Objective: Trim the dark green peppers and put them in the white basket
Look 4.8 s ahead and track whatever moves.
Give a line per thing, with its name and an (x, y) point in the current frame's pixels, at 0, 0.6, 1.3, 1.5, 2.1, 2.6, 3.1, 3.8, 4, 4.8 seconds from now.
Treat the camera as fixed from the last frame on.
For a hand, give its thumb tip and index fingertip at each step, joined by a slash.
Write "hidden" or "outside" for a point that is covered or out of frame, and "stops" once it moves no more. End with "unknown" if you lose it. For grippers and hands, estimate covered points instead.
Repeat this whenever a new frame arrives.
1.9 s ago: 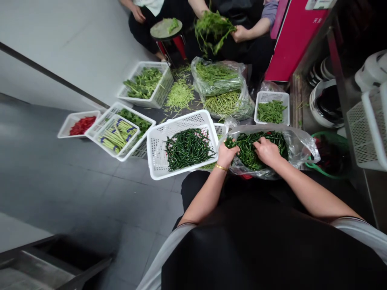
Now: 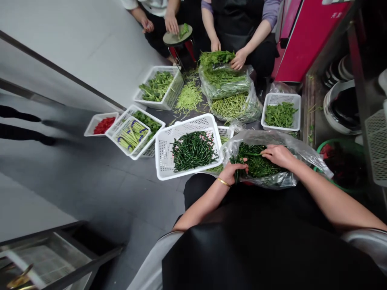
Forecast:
handful of dark green peppers: (239, 168) (242, 174) (235, 169) (238, 168) (239, 170) (245, 166) (238, 165) (238, 157) (237, 160) hidden
left hand: (248, 166)/(247, 160) (249, 178)/(250, 171) (244, 170)/(243, 163) (247, 169)/(247, 161) (249, 170)/(248, 164) (255, 169)/(252, 162) (249, 166)/(247, 162) (251, 156)/(247, 150) (241, 153)/(245, 151) unknown
right hand: (262, 155)/(260, 155) (255, 180)/(253, 186) (269, 154)/(269, 155) (276, 151)/(273, 151) (262, 158)/(261, 152) (254, 153)/(255, 155) (261, 155)/(262, 157) (256, 156)/(260, 160) (258, 161)/(259, 162) (258, 151)/(259, 152)

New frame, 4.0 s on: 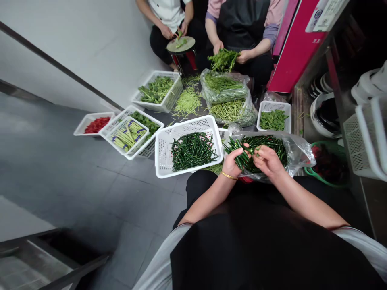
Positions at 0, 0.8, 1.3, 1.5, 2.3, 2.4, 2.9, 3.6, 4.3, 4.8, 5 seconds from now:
handful of dark green peppers: hidden hidden hidden hidden hidden hidden hidden hidden hidden (253, 155) (253, 170)
right hand: (258, 150)/(258, 153) (256, 147)/(256, 149) (248, 156)/(246, 149) (238, 159)/(233, 152) (235, 157)/(233, 151) (242, 154)/(240, 148) (272, 151)/(270, 142) (249, 159)/(244, 149) (276, 153)/(271, 152) (266, 154)/(267, 156) (260, 168)/(259, 173)

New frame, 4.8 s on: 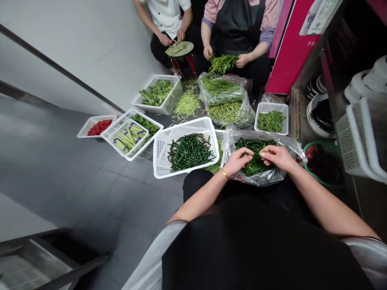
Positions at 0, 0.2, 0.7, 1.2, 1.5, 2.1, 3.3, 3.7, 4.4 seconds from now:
handful of dark green peppers: (246, 155) (245, 169) (230, 169) (245, 160) (229, 161) (230, 158) (239, 151) (250, 150) (251, 149)
left hand: (252, 158)/(250, 159) (258, 178)/(247, 177) (238, 164)/(236, 168) (256, 161)/(248, 161) (233, 159)/(233, 159) (235, 152)/(236, 155) (248, 152)/(247, 150) (258, 156)/(256, 156) (254, 153)/(254, 151)
right hand: (258, 154)/(260, 156) (252, 168)/(251, 172) (248, 157)/(250, 152) (254, 151)/(254, 153) (249, 165)/(250, 165) (248, 158)/(248, 153) (260, 150)/(261, 150) (259, 151)/(258, 155) (261, 148)/(261, 149)

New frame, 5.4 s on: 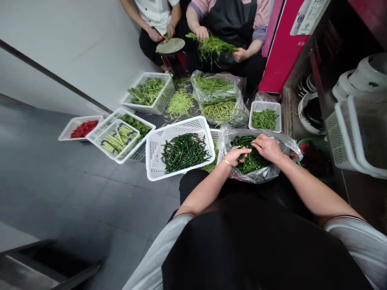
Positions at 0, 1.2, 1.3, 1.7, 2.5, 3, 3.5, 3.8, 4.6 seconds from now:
handful of dark green peppers: (242, 156) (231, 151) (232, 157) (234, 157) (233, 159) (221, 149) (224, 153) (228, 159) (230, 160)
left hand: (252, 150)/(247, 152) (238, 144)/(236, 143) (240, 148)/(238, 149) (243, 150)/(241, 151) (243, 152)/(240, 156) (229, 150)/(227, 148) (233, 146)/(229, 148) (238, 151)/(233, 154) (239, 153)/(238, 154)
right hand: (251, 144)/(250, 145) (254, 161)/(257, 163) (255, 157)/(257, 160) (254, 161)/(255, 161) (247, 169)/(249, 170) (246, 149)/(244, 148) (257, 152)/(254, 150) (255, 152)/(252, 151) (253, 151)/(253, 153)

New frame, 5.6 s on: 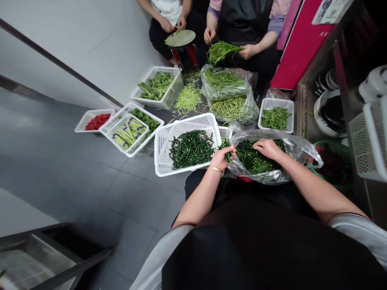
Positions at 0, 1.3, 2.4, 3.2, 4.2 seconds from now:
handful of dark green peppers: (227, 150) (249, 156) (248, 160) stops
left hand: (236, 147)/(234, 147) (262, 159)/(253, 153) (257, 159)/(254, 156) (260, 159)/(258, 158) (255, 157)/(253, 154)
right hand: (253, 148)/(251, 149) (261, 151)/(264, 155) (264, 152)/(266, 155) (257, 151)/(257, 152) (257, 160)/(257, 158)

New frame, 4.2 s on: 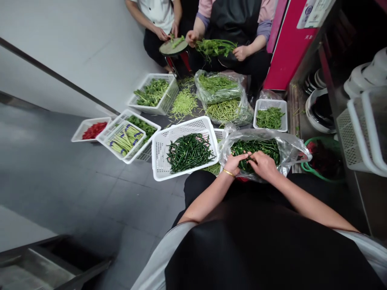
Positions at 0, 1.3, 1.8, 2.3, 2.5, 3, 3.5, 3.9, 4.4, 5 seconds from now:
clear plastic bag of dark green peppers: (260, 155) (261, 154) (260, 155) (258, 151) (260, 146) stops
handful of dark green peppers: hidden hidden (258, 154) (227, 122) (237, 120) (255, 156) (252, 157) (248, 154) (240, 157) (251, 151)
right hand: (251, 158)/(252, 157) (268, 145)/(270, 144) (259, 149)/(263, 152) unknown

